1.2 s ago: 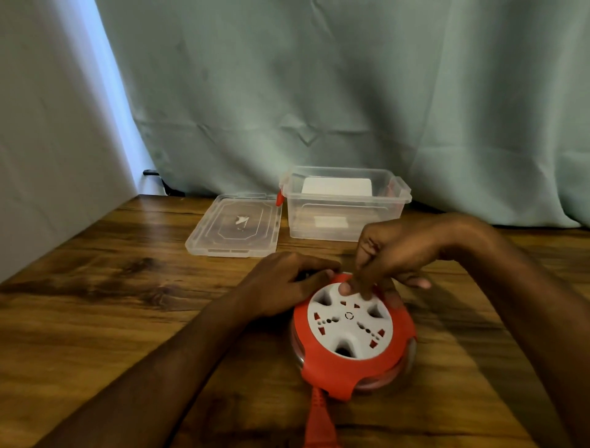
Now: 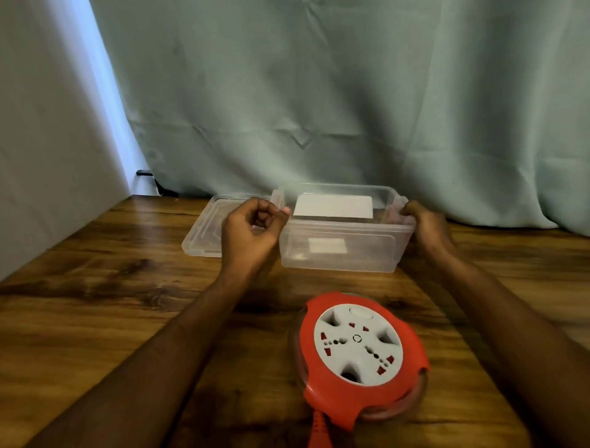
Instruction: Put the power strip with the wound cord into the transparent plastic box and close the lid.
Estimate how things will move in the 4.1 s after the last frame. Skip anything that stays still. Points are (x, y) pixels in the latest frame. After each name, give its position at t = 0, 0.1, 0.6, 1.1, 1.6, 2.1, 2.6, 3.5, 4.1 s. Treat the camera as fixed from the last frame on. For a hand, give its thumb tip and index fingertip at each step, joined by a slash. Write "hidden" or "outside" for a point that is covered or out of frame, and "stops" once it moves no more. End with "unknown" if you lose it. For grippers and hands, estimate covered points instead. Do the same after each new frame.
red and white round power strip reel: (360, 356) (360, 356) (360, 356) (367, 355) (410, 131) (322, 239) (324, 247) stops
transparent plastic box: (341, 229) (337, 239) (336, 252) (341, 249) (340, 252) stops
transparent plastic lid: (219, 225) (219, 225) (219, 225) (219, 225) (219, 225) (219, 225) (219, 225) (244, 90) (338, 224)
left hand: (285, 210)/(281, 215) (275, 208)/(270, 223) (255, 221)/(255, 197) (250, 216)/(261, 200) (254, 219)/(264, 203) (260, 216)/(262, 197) (242, 218)/(252, 204) (177, 51)/(186, 67) (260, 201)/(251, 175)
right hand: (402, 207)/(392, 218) (404, 218)/(394, 224) (392, 262)/(430, 257) (365, 378)/(372, 303) (389, 118)/(402, 43) (321, 216)/(320, 194) (375, 157)/(378, 170) (411, 166)/(413, 161) (409, 203)/(408, 189)

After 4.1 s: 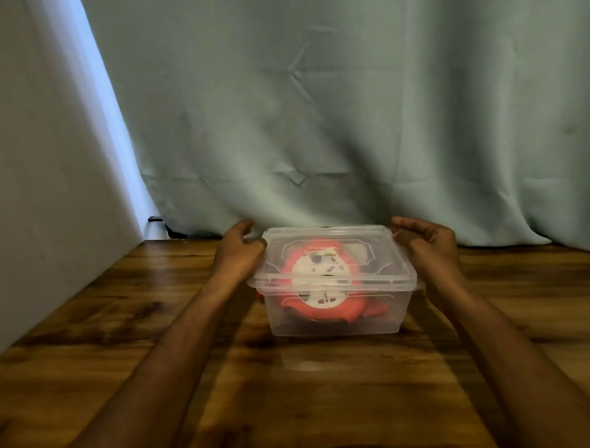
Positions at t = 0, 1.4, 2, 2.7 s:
left hand: (261, 241)/(252, 217) (277, 248)/(243, 219) (269, 250)/(260, 258) (304, 253)/(298, 255)
right hand: (397, 232)/(395, 219) (386, 240)/(412, 256) (389, 236)/(412, 246) (369, 264)/(359, 254)

